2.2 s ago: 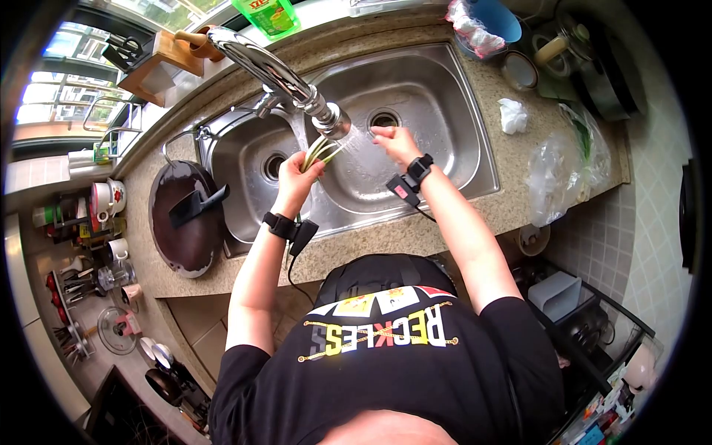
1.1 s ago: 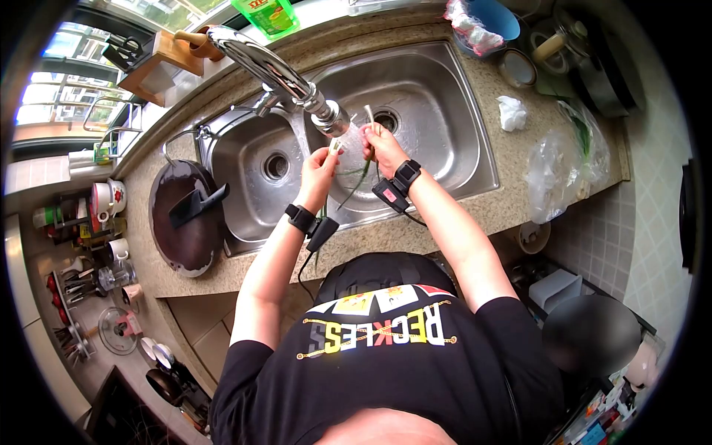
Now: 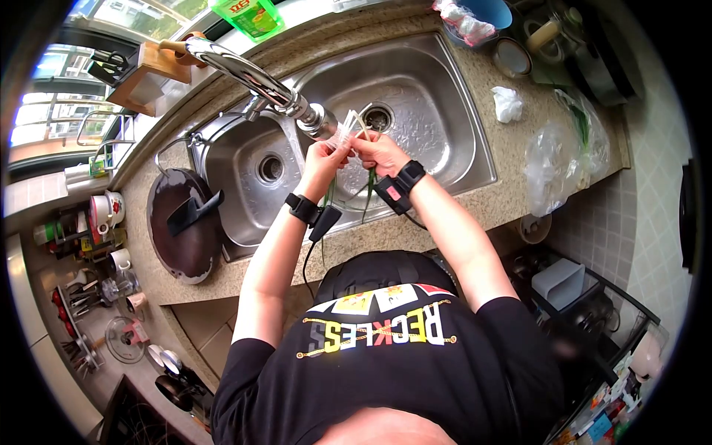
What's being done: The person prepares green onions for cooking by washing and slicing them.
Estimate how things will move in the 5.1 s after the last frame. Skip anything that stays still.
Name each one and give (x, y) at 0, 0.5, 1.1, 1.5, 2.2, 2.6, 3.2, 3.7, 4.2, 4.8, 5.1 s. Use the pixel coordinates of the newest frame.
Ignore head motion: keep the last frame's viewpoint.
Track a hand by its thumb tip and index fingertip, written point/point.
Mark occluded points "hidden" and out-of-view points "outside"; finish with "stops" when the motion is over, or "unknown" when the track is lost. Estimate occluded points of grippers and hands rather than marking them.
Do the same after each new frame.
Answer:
bunch of green onions: (365, 154) (382, 149) (363, 154) (381, 150) (413, 127) (419, 121) (364, 158) (391, 145) (372, 151) (417, 129) (372, 149)
left hand: (348, 142)/(350, 150) (350, 145)/(351, 151) (342, 142)/(342, 149) (333, 145)/(335, 151) (328, 153)/(328, 157) (316, 150)/(317, 153) (342, 147)/(346, 153) (342, 149)/(345, 153) (348, 144)/(352, 146) (322, 146)/(323, 145) (352, 152)/(351, 148)
right hand: (356, 133)/(357, 138) (376, 118)/(372, 119) (346, 130)/(353, 136) (383, 110)/(375, 119) (402, 93)/(394, 98) (411, 95)/(404, 103) (348, 134)/(353, 142) (394, 106)/(390, 113) (357, 127)/(357, 129) (399, 106)/(398, 108) (352, 134)/(357, 134)

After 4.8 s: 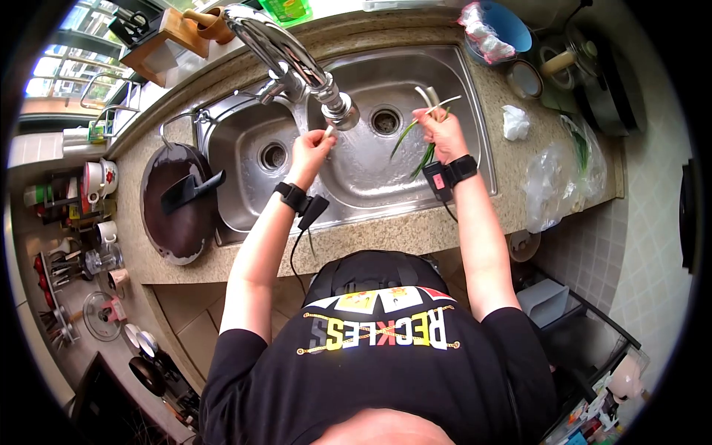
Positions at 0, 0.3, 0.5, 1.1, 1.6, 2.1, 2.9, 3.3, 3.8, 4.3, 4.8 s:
bunch of green onions: (432, 133) (385, 147) (383, 147) (387, 147) (387, 151) (383, 153) (381, 157) (425, 149) (402, 150) (386, 157) (411, 152)
left hand: (335, 137)/(336, 137) (365, 148)/(364, 144) (358, 144)/(356, 143) (349, 146)/(348, 148) (354, 142)/(355, 147) (356, 146)/(362, 148) (358, 140)/(358, 147) (340, 145)/(343, 151) (350, 145)/(348, 150) (353, 148)/(348, 149) (343, 149)/(340, 152)
right hand: (418, 110)/(416, 111) (369, 129)/(372, 130) (363, 136)/(367, 132) (375, 122)/(376, 121) (380, 117)/(377, 131) (368, 128)/(368, 135) (368, 133)/(369, 136) (421, 117)/(422, 120) (380, 140)/(387, 143) (374, 132)/(372, 138) (398, 130)/(397, 135)

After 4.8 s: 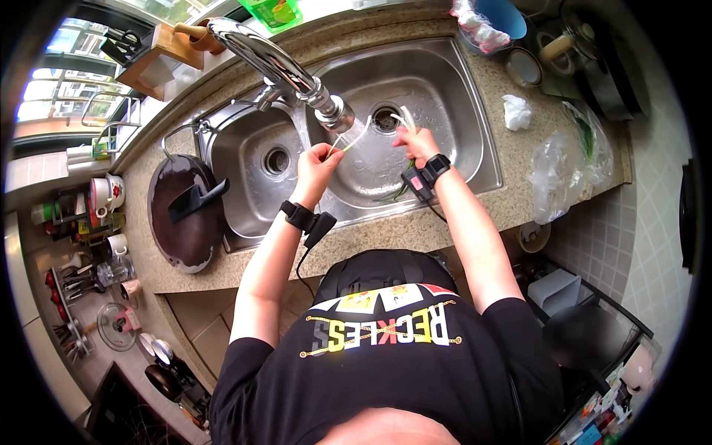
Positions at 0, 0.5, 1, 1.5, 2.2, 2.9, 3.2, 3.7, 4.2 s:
bunch of green onions: (412, 149) (388, 146) (391, 146) (371, 159) (377, 154) (374, 153) (380, 154) (387, 147) (378, 157)
left hand: (342, 151)/(340, 154) (348, 138)/(349, 147) (350, 141)/(351, 151) (352, 143)/(353, 150) (360, 136)/(362, 144) (328, 142)/(332, 150) (342, 141)/(344, 148) (348, 145)/(349, 154) (352, 136)/(354, 145)
right hand: (397, 128)/(397, 132) (369, 134)/(372, 138) (390, 112)/(387, 116) (361, 130)/(364, 137) (365, 124)/(367, 130) (359, 132)/(357, 137) (366, 127)/(359, 135) (381, 113)/(377, 113) (372, 116)/(368, 133)

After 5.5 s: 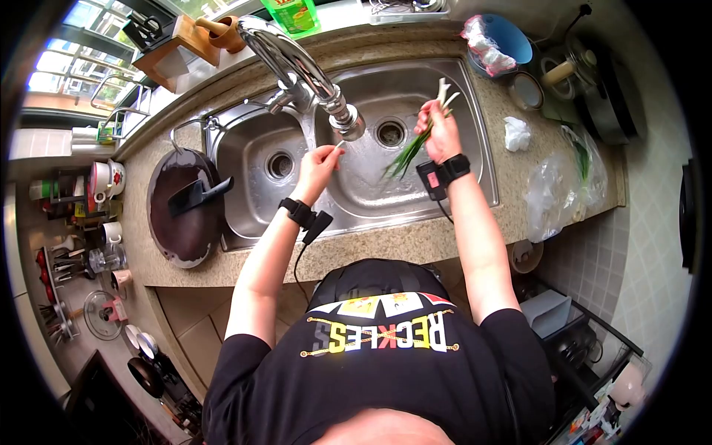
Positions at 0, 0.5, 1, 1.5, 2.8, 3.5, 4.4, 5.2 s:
bunch of green onions: (427, 131) (381, 160) (399, 163) (402, 158) (409, 172) (399, 169) (427, 156) (387, 165)
left hand: (339, 148)/(343, 152) (360, 148)/(364, 158) (373, 145)/(376, 153) (366, 148)/(369, 150) (367, 153)/(372, 145) (371, 158)/(371, 145) (352, 171)/(357, 165) (355, 159)/(361, 159)
right hand: (435, 99)/(425, 107) (372, 133)/(371, 138) (391, 133)/(388, 139) (390, 132)/(388, 134) (416, 131)/(399, 144) (380, 148)/(382, 151) (417, 128)/(418, 130) (373, 137)/(373, 141)

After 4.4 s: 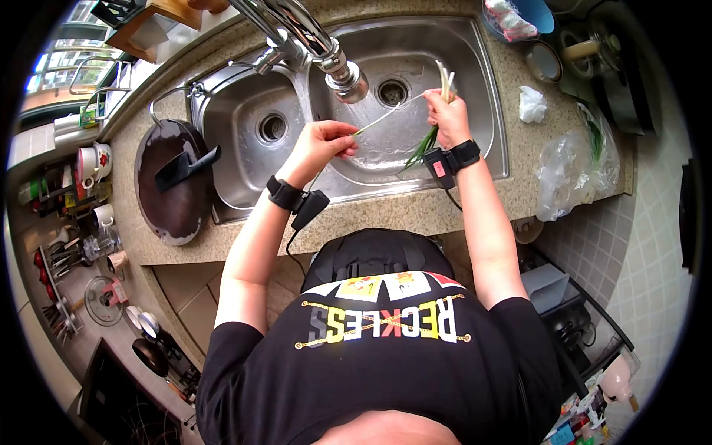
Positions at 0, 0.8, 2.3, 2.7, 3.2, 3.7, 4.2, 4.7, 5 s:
bunch of green onions: (437, 122) (391, 130) (416, 128) (404, 131) (404, 133) (407, 128) (402, 132) (405, 126) (414, 126)
left hand: (351, 136)/(357, 129) (356, 123)/(362, 122) (362, 126)/(367, 135) (364, 127)/(369, 137) (361, 126)/(364, 135) (355, 123)/(359, 132) (362, 122)/(364, 130) stops
right hand: (426, 90)/(428, 92) (376, 98)/(376, 103) (403, 90)/(402, 100) (384, 100)/(378, 105) (385, 106)/(380, 113) (392, 98)/(385, 103) (380, 106)/(378, 110) (385, 104)/(382, 90) (394, 106)/(391, 86)

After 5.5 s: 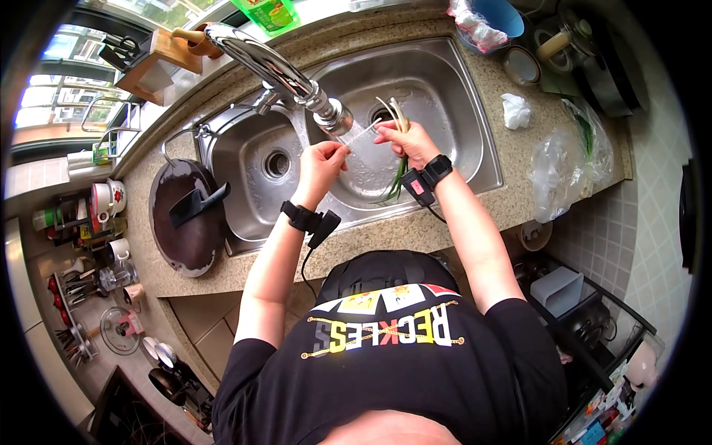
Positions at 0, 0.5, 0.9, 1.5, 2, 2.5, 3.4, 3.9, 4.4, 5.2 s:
bunch of green onions: (404, 149) (375, 156) (406, 143) (376, 153) (360, 145) (361, 154) (330, 169) (311, 169) (354, 163) (361, 159)
left hand: (347, 145)/(350, 151) (340, 151)/(345, 160) (342, 150)/(347, 158) (362, 149)/(365, 156) (349, 134)/(358, 128) (367, 145)/(375, 149) (330, 148)/(334, 157) (316, 149)/(319, 158) (360, 151)/(365, 159) (366, 149)/(376, 151)
right hand: (382, 126)/(381, 126) (355, 132)/(354, 133) (387, 112)/(386, 119) (356, 129)/(358, 136) (352, 119)/(338, 120) (363, 123)/(357, 140) (376, 103)/(366, 116) (348, 154)/(343, 148) (362, 136)/(356, 143) (375, 131)/(368, 139)

